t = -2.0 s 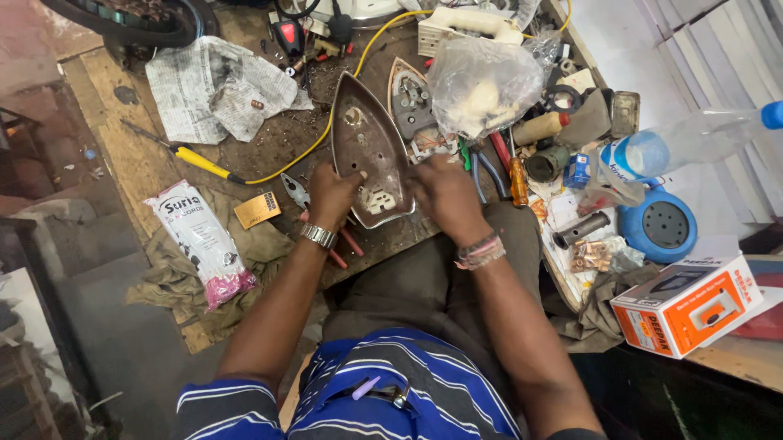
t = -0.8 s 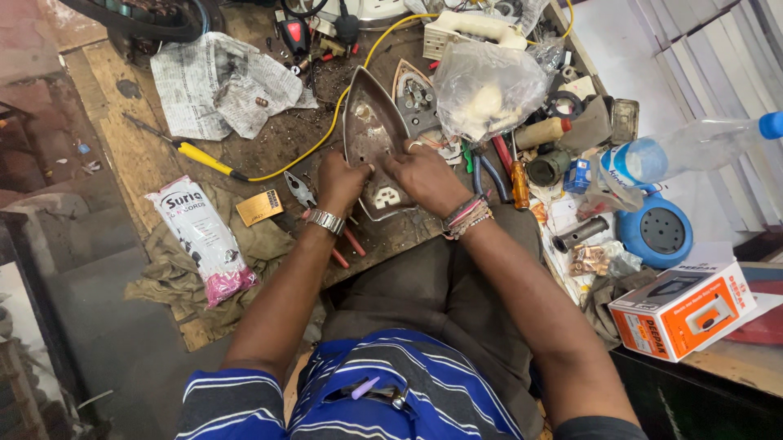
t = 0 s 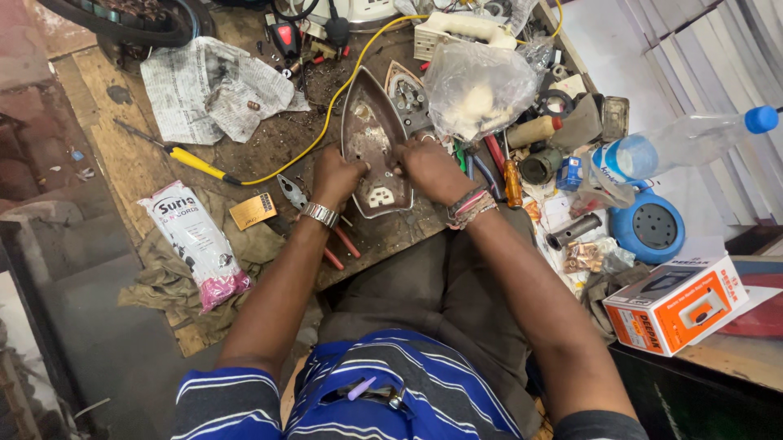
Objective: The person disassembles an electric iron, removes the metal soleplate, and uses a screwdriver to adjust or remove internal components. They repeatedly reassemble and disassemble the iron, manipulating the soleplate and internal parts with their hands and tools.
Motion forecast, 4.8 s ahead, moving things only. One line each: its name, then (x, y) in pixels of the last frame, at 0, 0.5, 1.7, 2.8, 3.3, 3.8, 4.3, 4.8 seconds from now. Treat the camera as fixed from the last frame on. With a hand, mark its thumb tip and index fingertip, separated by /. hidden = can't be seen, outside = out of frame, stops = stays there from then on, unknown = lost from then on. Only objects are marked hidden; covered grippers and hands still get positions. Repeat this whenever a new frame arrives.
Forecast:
right hand: (401, 170)/(395, 163) (405, 175)/(393, 163) (401, 176)/(389, 167) (399, 179)/(392, 171) (394, 192)/(388, 179) (417, 182)/(423, 165) (392, 191)/(391, 186) (466, 181)/(487, 165)

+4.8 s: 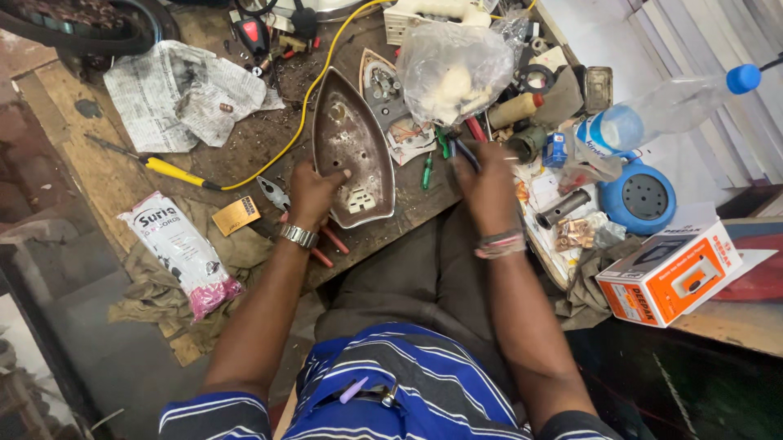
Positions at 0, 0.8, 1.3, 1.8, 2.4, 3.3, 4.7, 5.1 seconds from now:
orange-handled screwdriver: (498, 158) (512, 161) (440, 172) (439, 171) (406, 134) (402, 153) stops
left hand: (349, 174)/(338, 160) (351, 166)/(346, 148) (349, 164)/(345, 145) (348, 164)/(343, 146) (348, 162)/(346, 149) (347, 160)/(342, 141) stops
right hand: (449, 165)/(468, 147) (498, 161)/(565, 126) (433, 176)/(465, 140) (430, 173)/(461, 134) (400, 145)/(396, 94) (399, 157)/(395, 128) (423, 169)/(391, 146) (409, 163)/(407, 129)

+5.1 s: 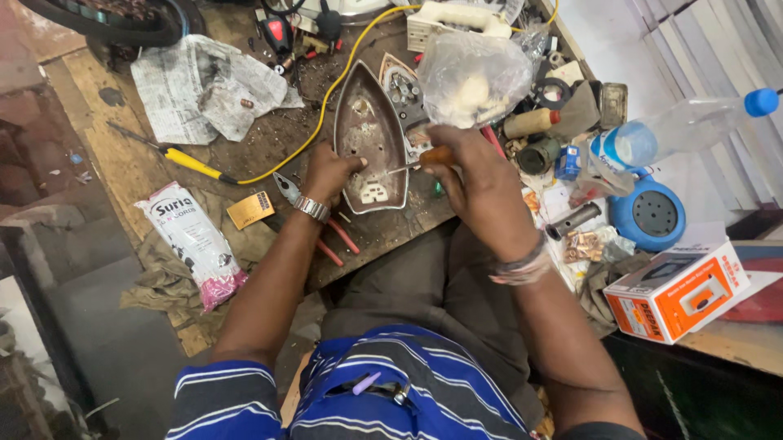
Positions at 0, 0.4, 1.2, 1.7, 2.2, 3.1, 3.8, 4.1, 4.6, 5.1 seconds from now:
electric iron body with metal shell: (369, 138) (372, 137) (371, 139) (369, 140) (274, 144) (305, 112) (301, 134) (310, 134) (328, 146) (361, 146)
orange-handled screwdriver: (428, 159) (428, 157) (426, 161) (447, 154) (536, 181) (474, 174) stops
small metal screw: hidden hidden hidden hidden hidden hidden (417, 191) (403, 196) (399, 191) (390, 185)
left hand: (363, 163)/(359, 146) (365, 162)/(362, 145) (363, 165)/(359, 156) (361, 165)/(356, 154) (271, 163)/(268, 153) (291, 128)/(291, 121) (284, 143)/(286, 137) (295, 142)/(297, 137) (311, 149)/(311, 149) (347, 162)/(345, 156)
right hand: (433, 167)/(435, 133) (440, 163)/(438, 122) (445, 172)/(429, 137) (444, 158)/(464, 122) (532, 190)/(545, 177) (401, 199)/(396, 192) (415, 194)/(415, 177) (405, 203)/(395, 175) (407, 203)/(400, 192) (421, 186)/(423, 172)

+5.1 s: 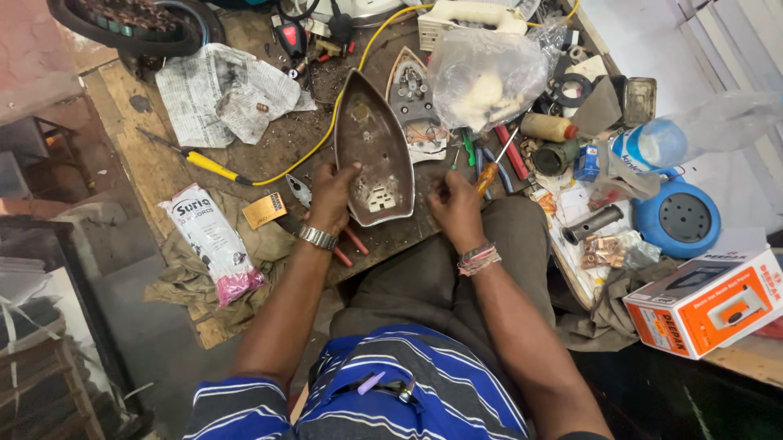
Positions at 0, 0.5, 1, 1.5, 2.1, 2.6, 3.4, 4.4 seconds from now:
electric iron body with metal shell: (372, 149) (384, 141) (395, 139) stops
left hand: (357, 165)/(356, 159) (359, 148)/(370, 157) (363, 149)/(378, 152) (368, 150)/(379, 147) (364, 149)/(380, 149) stops
right hand: (431, 189)/(433, 176) (393, 187)/(391, 176) (386, 189)/(377, 178) (386, 192)/(382, 185) (386, 189)/(382, 176) (385, 189)/(378, 179) (381, 186)/(377, 176) (378, 188)/(381, 179)

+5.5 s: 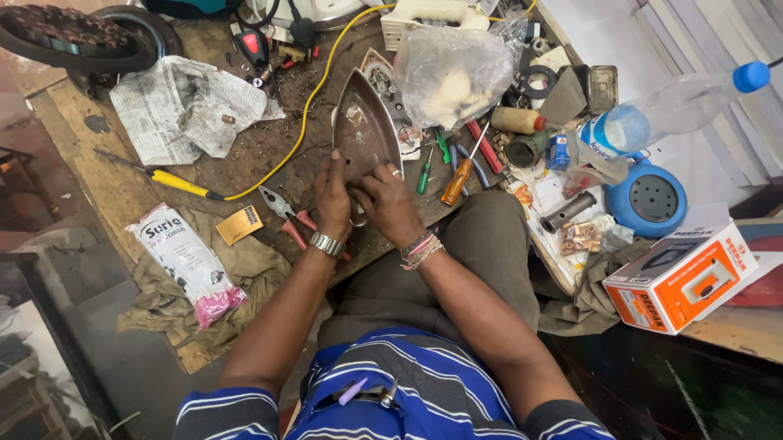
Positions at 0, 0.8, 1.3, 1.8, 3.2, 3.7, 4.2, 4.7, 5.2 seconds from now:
orange-handled screwdriver: (461, 174) (461, 174) (461, 174) (451, 195) (396, 184) (394, 164) (399, 192) (414, 188) (424, 202)
left hand: (334, 155)/(348, 160) (333, 153)/(348, 160) (335, 159)/(347, 158) (339, 155)/(353, 149) (334, 148)/(343, 143) (340, 148)/(351, 144) (351, 162)/(349, 148) (344, 152)/(339, 133) (349, 157)/(342, 135)
right hand: (355, 193)/(356, 183) (354, 193)/(357, 184) (403, 200)/(393, 177) (459, 192)/(447, 179) (400, 196)/(398, 158) (380, 173)/(389, 125) (434, 209)/(415, 185) (418, 197)/(423, 185) (423, 211)/(427, 202)

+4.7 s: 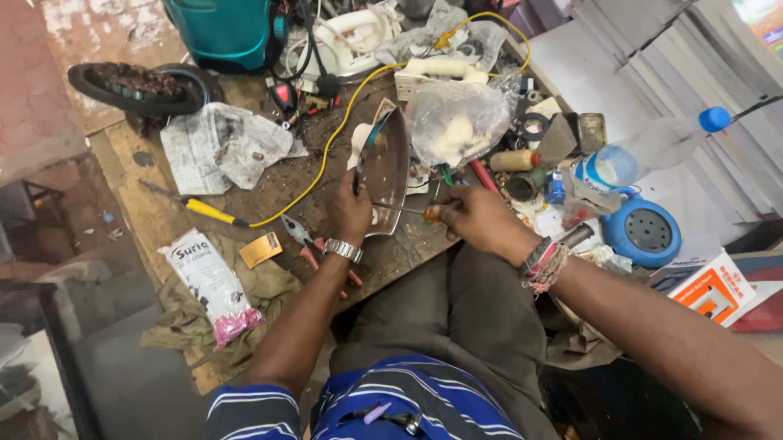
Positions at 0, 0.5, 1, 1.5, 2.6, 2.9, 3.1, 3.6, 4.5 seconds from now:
electric iron body with metal shell: (382, 169) (385, 171) (385, 171) (382, 170) (378, 172) (386, 174) (378, 173) (374, 172) (359, 165)
orange-handled screwdriver: (427, 213) (435, 226) (433, 226) (433, 223) (409, 219) (434, 225) (415, 225) (422, 231) (401, 219)
left hand: (363, 183)/(359, 167) (367, 188)/(361, 168) (367, 188)/(363, 165) (364, 190)/(358, 166) (358, 192)/(352, 171) (362, 196)/(359, 174) (357, 192)/(353, 172) (355, 189)/(349, 173) (340, 182)/(334, 163)
right hand: (431, 217)/(435, 208) (435, 232)/(439, 225) (440, 238)/(453, 205) (439, 235)/(447, 213) (443, 245)/(436, 214) (437, 226)/(441, 228) (443, 254)/(435, 222) (428, 247)/(435, 227) (416, 237)/(412, 215)

